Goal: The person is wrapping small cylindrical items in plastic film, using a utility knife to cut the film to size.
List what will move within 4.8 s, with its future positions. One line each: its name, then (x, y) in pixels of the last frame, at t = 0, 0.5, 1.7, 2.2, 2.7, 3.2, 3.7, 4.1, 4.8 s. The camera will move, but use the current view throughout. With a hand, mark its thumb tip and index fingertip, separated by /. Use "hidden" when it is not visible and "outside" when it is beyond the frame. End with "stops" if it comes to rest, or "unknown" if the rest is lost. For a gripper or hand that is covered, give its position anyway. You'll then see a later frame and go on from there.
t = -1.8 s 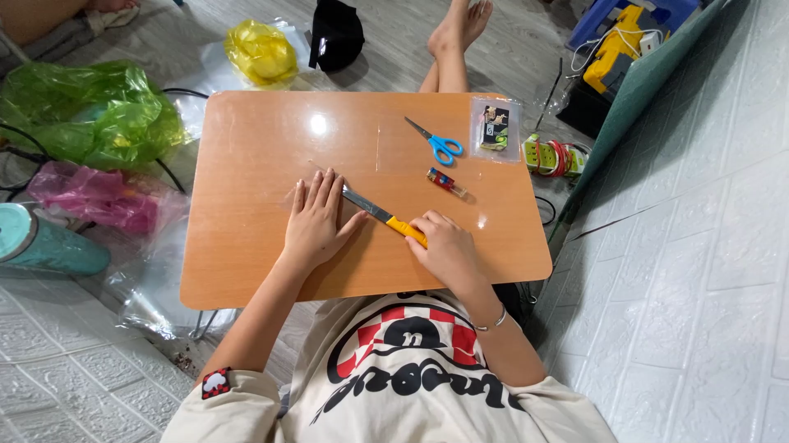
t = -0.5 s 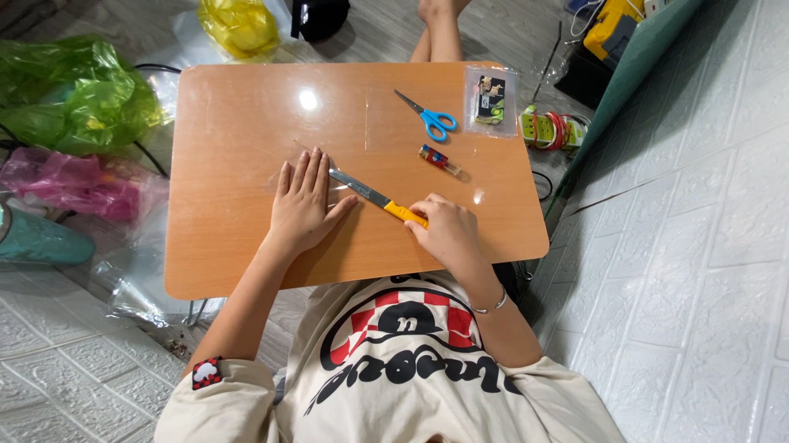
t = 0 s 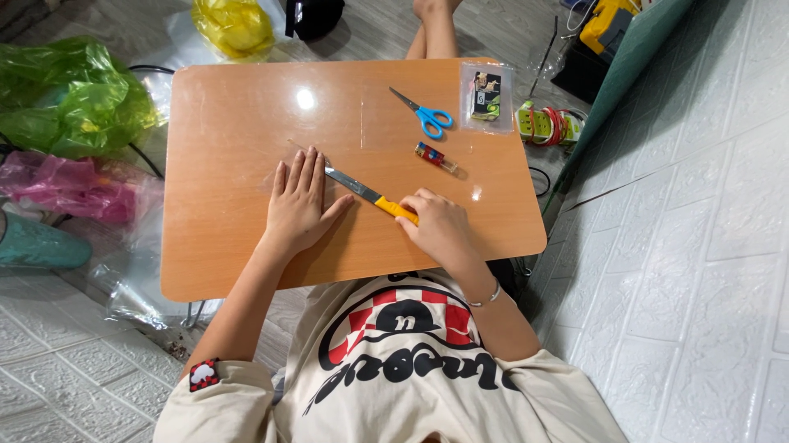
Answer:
yellow-handled knife: (376, 199) (378, 203) (379, 197) (372, 193) (366, 193) (364, 188) (332, 168) (336, 146) (342, 151)
left hand: (352, 198)/(319, 155) (349, 195)/(315, 150) (338, 190)/(302, 148) stops
right hand: (403, 221)/(402, 210) (405, 225)/(405, 214) (406, 217)/(406, 204) (398, 215)/(398, 202) (394, 214)/(393, 201) (390, 209)/(389, 196) (360, 187)/(358, 173) (358, 169)/(359, 152) (330, 179)/(340, 173)

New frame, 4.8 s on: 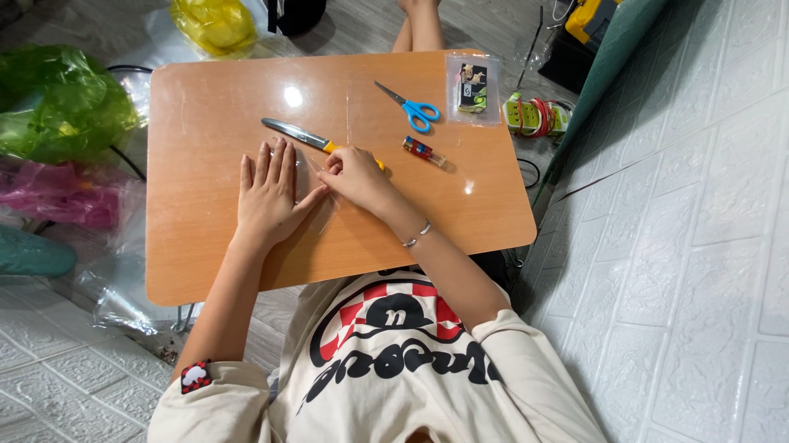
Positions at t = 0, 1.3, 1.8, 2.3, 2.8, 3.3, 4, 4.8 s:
clear plastic film piece: (303, 186) (523, 128) (495, 102) (481, 96) (481, 96) hidden hidden hidden
clear plastic film sheet: (376, 114) (376, 114) (376, 114) (376, 114) (376, 114) (383, 117) (382, 109) (468, 89)
stack of black printed labels: (473, 89) (483, 96) (484, 50) (508, 85) (539, 81) stops
left hand: (327, 190)/(288, 145) (496, 120)/(464, 84) (473, 64)/(443, 54) (494, 114)/(474, 92) (456, 83)/(444, 53) (362, 126)/(354, 131) (373, 107)/(363, 85) (417, 77)/outside
right hand: (318, 176)/(328, 171) (556, 130)/(559, 132) (522, 103)/(522, 99) (510, 93)/(519, 87) (526, 102)/(526, 94) (529, 103)/(531, 94) (522, 102)/(522, 92) (432, 138)/(484, 1)

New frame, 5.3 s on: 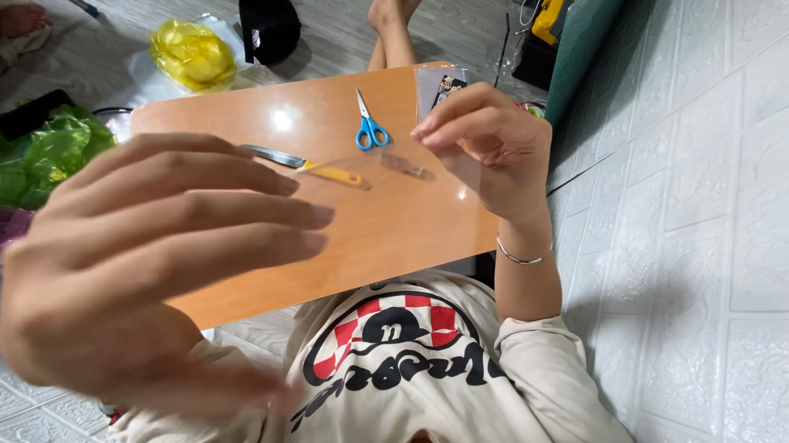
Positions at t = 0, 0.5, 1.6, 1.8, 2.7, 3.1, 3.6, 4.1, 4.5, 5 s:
clear plastic film sheet: (364, 185) (380, 240) (358, 315) (358, 315) (342, 311) (341, 311) (363, 311) stops
left hand: (322, 390)/(298, 240) (394, 262)/(411, 252) (360, 321)/(373, 313) (359, 321)/(378, 307) (342, 316)/(359, 305) (340, 316)/(351, 341) (366, 324)/(390, 308) (365, 325)/(386, 310) (366, 324)/(387, 312) (365, 323)/(391, 305)
right hand: (427, 148)/(437, 145) (419, 216)/(408, 158) (399, 315)/(407, 304) (400, 311)/(406, 299) (395, 320)/(403, 304) (396, 321)/(406, 307) (416, 297)/(420, 292) stops

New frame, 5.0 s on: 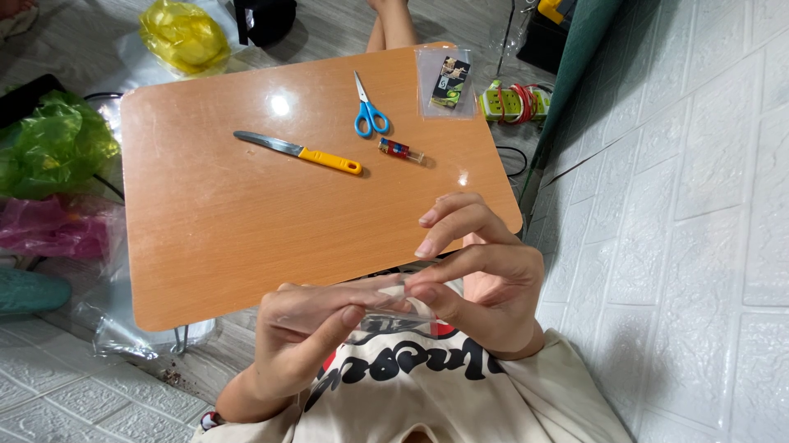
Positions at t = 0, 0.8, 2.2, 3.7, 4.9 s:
clear plastic film sheet: (360, 310) (343, 238) (318, 245) (315, 241) (311, 220)
left hand: (360, 319)/(387, 300) (355, 265)/(364, 249) (331, 206)/(342, 213) (279, 214)/(282, 220) (286, 202)/(282, 181)
right hand: (416, 294)/(420, 289) (437, 226)/(447, 230) (346, 215)/(348, 209) (355, 199)/(356, 206) (344, 193)/(350, 202)

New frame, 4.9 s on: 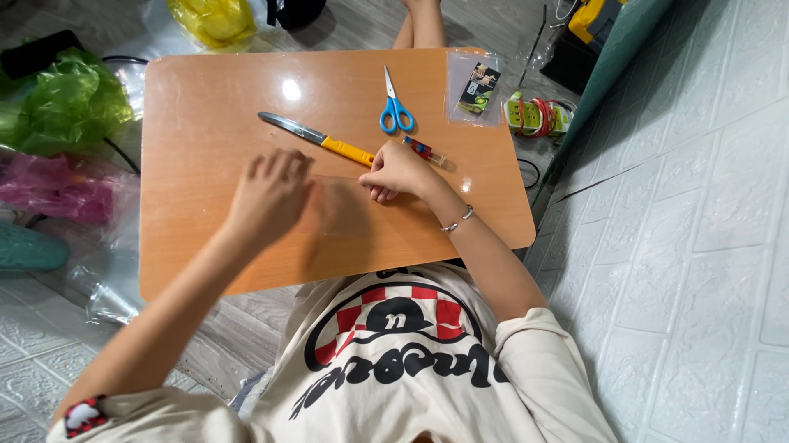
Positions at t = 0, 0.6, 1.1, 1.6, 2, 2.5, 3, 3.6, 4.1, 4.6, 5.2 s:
yellow-handled knife: (322, 140) (322, 140) (322, 140) (322, 140) (322, 140) (322, 140) (322, 140) (322, 140) (322, 140) (322, 139) (408, 223)
clear plastic film sheet: (341, 206) (344, 206) (327, 205) (327, 205) (327, 205) (327, 205) (327, 205) (327, 205) (327, 205) (308, 200) (293, 182)
left hand: (309, 185)/(307, 163) (331, 203)/(329, 176) (331, 208)/(333, 179) (321, 204)/(322, 171) (317, 207)/(309, 169) (317, 204)/(309, 170) (316, 206)/(308, 169) (316, 212)/(306, 171) (312, 201)/(306, 168) (293, 191)/(298, 157) (306, 220)/(298, 205)
right hand: (368, 183)/(372, 192) (368, 174)/(376, 183) (343, 204)/(336, 172) (341, 209)/(343, 173) (343, 210)/(344, 173) (369, 214)/(373, 175) (325, 222)/(307, 172) (318, 219)/(302, 165) (353, 219)/(365, 168) (343, 156)/(344, 137) (444, 235)/(440, 224)

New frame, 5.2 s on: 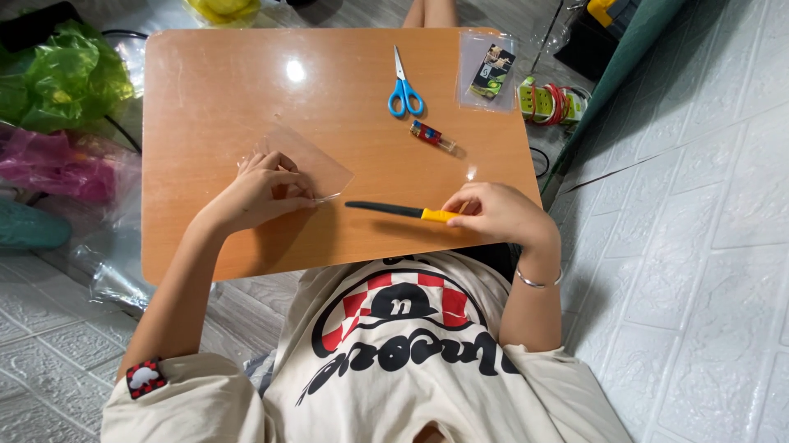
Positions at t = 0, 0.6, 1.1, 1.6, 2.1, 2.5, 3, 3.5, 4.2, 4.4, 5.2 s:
yellow-handled knife: (420, 213) (369, 197) (368, 190) (373, 193) (389, 196) (358, 184) (377, 187) (364, 182) (355, 175) (343, 168) (321, 126)
left hand: (312, 207)/(304, 191) (319, 163)/(303, 127) (334, 173)/(297, 129) (336, 178)/(294, 130) stops
right hand: (453, 226)/(449, 214) (393, 217)/(393, 205) (392, 212)/(391, 198) (397, 216)/(397, 201) (414, 216)/(412, 204) (382, 205)/(381, 192) (402, 207)/(400, 194) (388, 205)/(388, 191) (379, 193)/(377, 180) (365, 188)/(364, 174) (341, 149)/(341, 137)

